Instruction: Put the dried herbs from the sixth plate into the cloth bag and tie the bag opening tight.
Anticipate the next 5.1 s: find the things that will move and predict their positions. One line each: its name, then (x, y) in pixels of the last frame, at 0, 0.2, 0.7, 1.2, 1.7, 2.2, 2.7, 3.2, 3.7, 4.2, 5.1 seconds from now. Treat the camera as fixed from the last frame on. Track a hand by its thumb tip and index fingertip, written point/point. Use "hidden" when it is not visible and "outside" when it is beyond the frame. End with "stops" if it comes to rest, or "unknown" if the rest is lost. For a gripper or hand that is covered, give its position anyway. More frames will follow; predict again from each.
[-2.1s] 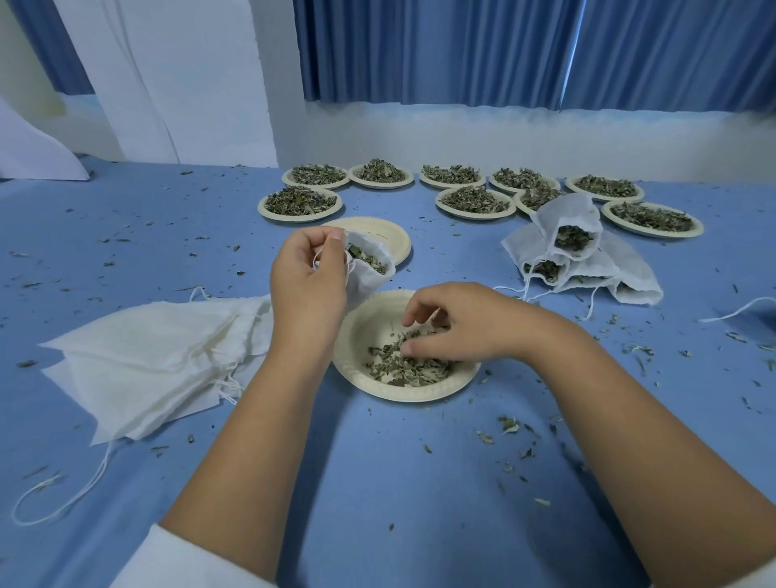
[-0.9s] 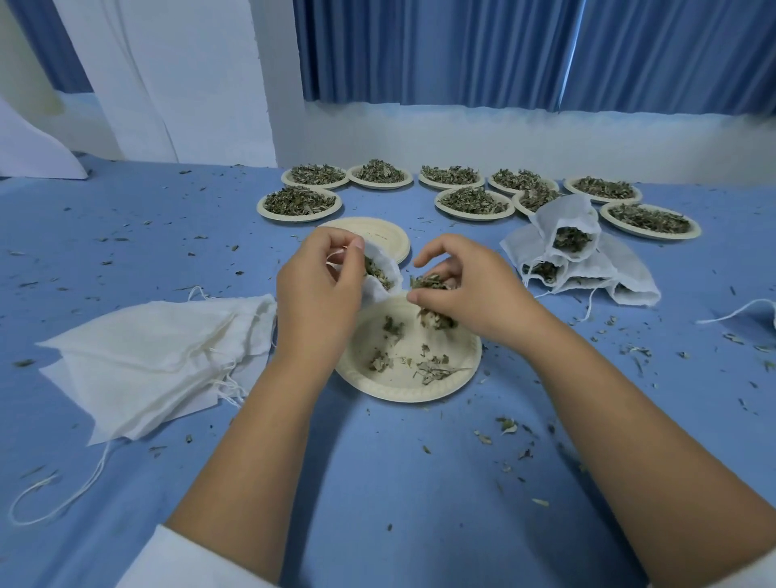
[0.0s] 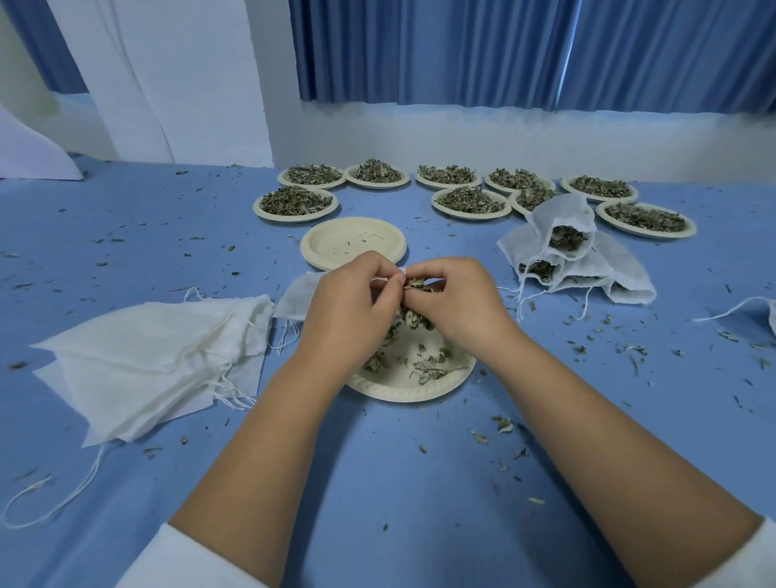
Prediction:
white cloth drawstring bag: (301, 297) (301, 296) (298, 295) (296, 297) (292, 302) (286, 303) (379, 297) (368, 280) (368, 281) (285, 295) (298, 303)
left hand: (395, 276)/(399, 284) (395, 278)/(398, 287) (396, 280)/(399, 288) (391, 274)/(393, 284) (387, 268)/(393, 276) (373, 262)/(381, 269) (365, 258)/(371, 265) (341, 246)/(348, 251) (342, 247)/(349, 253) (378, 272)/(383, 278) (389, 271)/(398, 277)
right hand: (399, 289)/(388, 278) (395, 289)/(391, 283) (401, 289)/(383, 293) (395, 284)/(393, 282) (388, 292)/(393, 277) (392, 281)/(379, 270) (411, 366)/(397, 333) (359, 375)/(373, 327) (361, 354)/(363, 352) (394, 300)/(396, 300) (396, 292)/(401, 287)

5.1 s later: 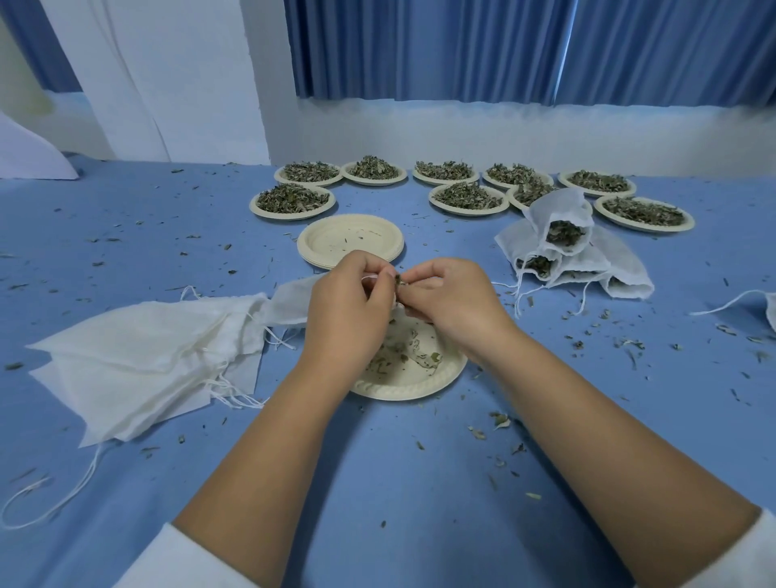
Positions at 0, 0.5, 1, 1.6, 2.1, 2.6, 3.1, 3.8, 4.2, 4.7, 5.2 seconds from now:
white cloth drawstring bag: (295, 301) (292, 300) (289, 300) (389, 276) (335, 282) (364, 266) (373, 272) (375, 273) (375, 274) (382, 289) (379, 285)
left hand: (386, 268)/(395, 274) (382, 266)/(391, 273) (376, 258)/(389, 264) (374, 242)/(384, 253) (418, 269)/(421, 276) (334, 233)/(343, 239) (346, 239)/(358, 247) (350, 240)/(360, 248) (350, 239)/(360, 247) (370, 248)/(380, 255) (370, 245)/(380, 252)
right hand: (393, 288)/(398, 284) (399, 292)/(381, 277) (386, 283)/(384, 278) (385, 274)/(376, 277) (402, 286)/(397, 293) (424, 285)/(396, 292) (423, 325)/(385, 332) (361, 373)/(355, 345) (364, 367)/(345, 372) (390, 275)/(388, 264) (399, 289)/(374, 259)

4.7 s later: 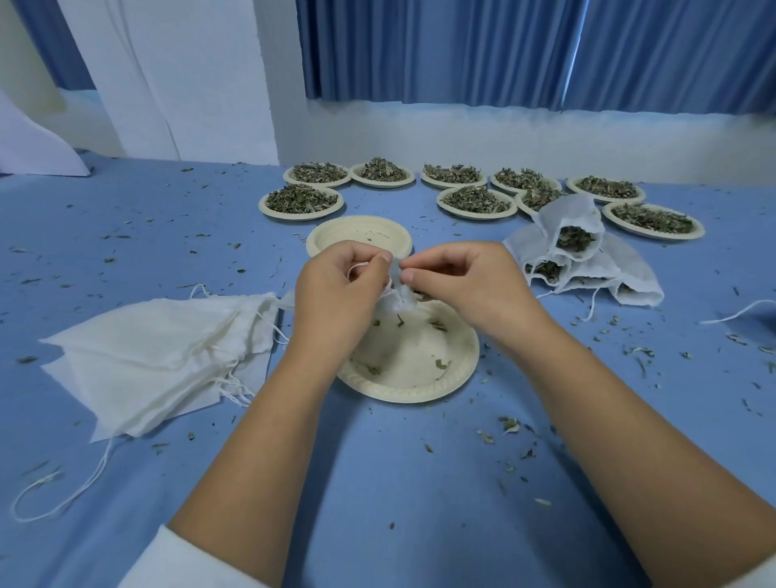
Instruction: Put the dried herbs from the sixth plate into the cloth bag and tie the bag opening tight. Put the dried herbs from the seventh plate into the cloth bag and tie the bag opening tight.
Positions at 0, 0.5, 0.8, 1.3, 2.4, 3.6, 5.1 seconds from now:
white cloth drawstring bag: (394, 291) (391, 287) (397, 294) (419, 295) (433, 249) (497, 259) (497, 259)
paper plate for herbs: (406, 347) (406, 347) (406, 347) (406, 347) (406, 347) (376, 277) (357, 235)
left hand: (382, 250)/(393, 258) (383, 247)/(392, 254) (392, 251)/(401, 259) (410, 255)/(423, 270) (390, 259)/(400, 247) (306, 258)/(310, 251) (315, 243)/(308, 237)
right hand: (401, 278)/(400, 267) (410, 292)/(386, 261) (407, 293)/(391, 279) (405, 293)/(409, 289) (467, 241)/(447, 236) (433, 273)/(434, 257) unknown

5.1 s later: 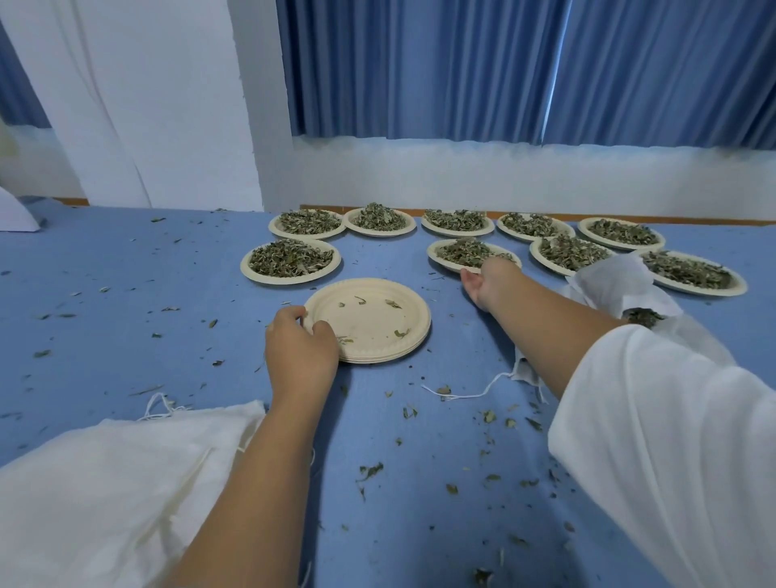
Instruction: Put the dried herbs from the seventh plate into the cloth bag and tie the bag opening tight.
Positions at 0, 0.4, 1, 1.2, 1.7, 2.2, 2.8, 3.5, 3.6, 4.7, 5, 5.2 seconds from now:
paper plate for herbs: (367, 316) (369, 340) stops
paper plate for herbs: hidden (442, 258) (482, 530) (470, 541) (465, 551) stops
white cloth drawstring bag: hidden hidden hidden hidden (95, 505) (89, 504) (170, 415) (234, 303) (228, 309) (235, 391) (260, 366) (261, 369)
white cloth drawstring bag: hidden hidden hidden hidden hidden hidden (137, 458) (215, 288) (209, 292) (163, 435) (193, 421) (205, 408)
left hand: (311, 321)/(301, 310) (302, 303)/(297, 276) (356, 407)/(359, 430) (353, 422)/(360, 456) (357, 431)/(357, 455) (366, 424)/(359, 385) (350, 388)/(355, 394) (290, 318)/(317, 330) (277, 327)/(301, 330) (241, 425)/(249, 395) (259, 419)/(263, 391) (274, 397)/(277, 378)

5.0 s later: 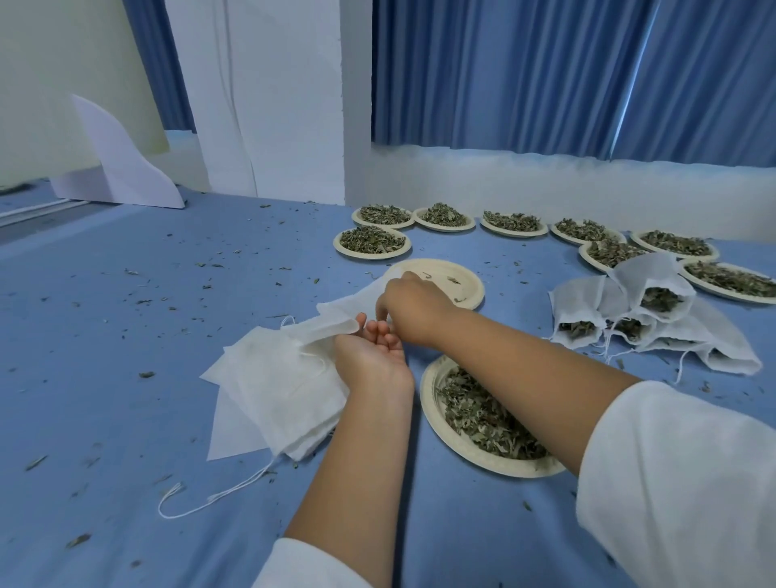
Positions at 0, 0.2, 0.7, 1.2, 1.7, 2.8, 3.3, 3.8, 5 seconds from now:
white cloth drawstring bag: (364, 301) (367, 300) (365, 302) (379, 295) (383, 281) (450, 275) (451, 287) (454, 291) (475, 329)
white cloth drawstring bag: (321, 329) (327, 323) (270, 316) (262, 336) stops
left hand: (362, 334)/(368, 313) (371, 323)/(375, 309) (311, 326)/(323, 315) (352, 281)/(382, 301) (372, 278)/(381, 285) (419, 275)/(425, 286) (411, 288)/(413, 298) (439, 291)/(433, 311) (456, 307)/(453, 306)
right hand: (391, 315)/(381, 317) (403, 307)/(407, 321) (399, 314)/(394, 317) (414, 295)/(412, 297) (408, 280)/(400, 280) (454, 290)/(444, 289) (473, 290)/(480, 281) (457, 296)/(470, 294) (484, 408)/(477, 373)

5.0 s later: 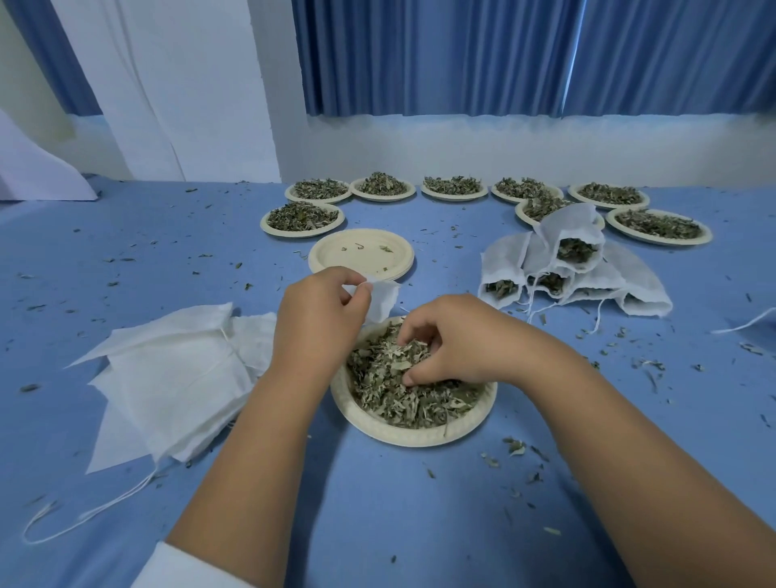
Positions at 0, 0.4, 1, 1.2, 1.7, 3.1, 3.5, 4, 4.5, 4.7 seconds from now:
white cloth drawstring bag: (380, 299) (378, 295) (385, 318) (289, 315) (297, 315) (410, 304) (394, 305) (387, 304) (382, 300) (381, 300)
left hand: (363, 278)/(364, 278) (361, 274)/(364, 282) (375, 283)/(386, 294) (382, 287)/(396, 297) (391, 292)/(405, 301) (398, 289)/(407, 299) (378, 283)/(385, 293) (362, 278)/(370, 285) (354, 279)/(362, 288) (351, 278)/(361, 285)
right hand: (394, 380)/(389, 345) (412, 324)/(410, 309) (404, 303)/(399, 290) (387, 318)/(393, 302) (400, 303)/(391, 306) (394, 300)/(402, 302) (406, 310)/(404, 303) (410, 308)/(404, 302) (372, 377)/(366, 352) (375, 362)/(371, 342)

